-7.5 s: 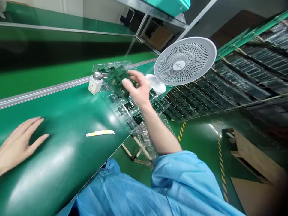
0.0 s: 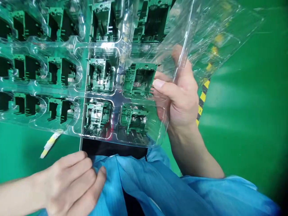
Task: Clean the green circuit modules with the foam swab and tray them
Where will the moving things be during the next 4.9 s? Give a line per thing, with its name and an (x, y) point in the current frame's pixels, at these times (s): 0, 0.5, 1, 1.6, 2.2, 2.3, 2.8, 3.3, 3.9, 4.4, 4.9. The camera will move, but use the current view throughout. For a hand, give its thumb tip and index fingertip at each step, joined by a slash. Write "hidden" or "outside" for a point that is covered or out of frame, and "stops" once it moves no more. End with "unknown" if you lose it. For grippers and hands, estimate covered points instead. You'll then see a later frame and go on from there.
green circuit module: (134, 119) (134, 119) (136, 117) (83, 157) (42, 188) (42, 188) (45, 188) (45, 189) (44, 193) (43, 193) (46, 191)
white and yellow foam swab: (50, 144) hidden hidden hidden (46, 148) (42, 161) (50, 183) (47, 188) (32, 199) (34, 197) (32, 200)
clear plastic tray of modules: (86, 66) (80, 64) (75, 61) (65, 74) stops
left hand: (98, 169)/(102, 175) (113, 149)/(119, 144) (127, 104)/(120, 111) unknown

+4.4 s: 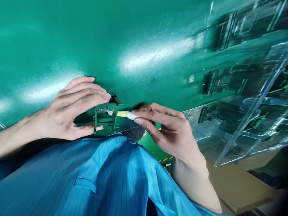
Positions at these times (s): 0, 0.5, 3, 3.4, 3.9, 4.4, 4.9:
white and yellow foam swab: (128, 115) (127, 117) (222, 97) (134, 115) (123, 115) (127, 114) (131, 116)
left hand: (103, 123)/(111, 105) (102, 123)/(110, 105) (100, 120)/(110, 105) (101, 120)/(111, 104) (101, 119)/(111, 105) stops
right hand: (135, 119)/(127, 115) (133, 120)/(125, 116) (190, 124)/(198, 109) (142, 120)/(134, 116) (134, 118)/(122, 117) (134, 117)/(124, 117) (136, 118)/(126, 118)

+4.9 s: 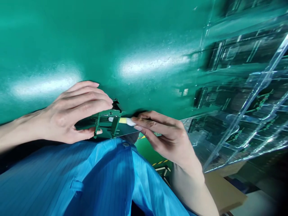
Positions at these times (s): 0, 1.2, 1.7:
white and yellow foam swab: (130, 122) (122, 122) (130, 121)

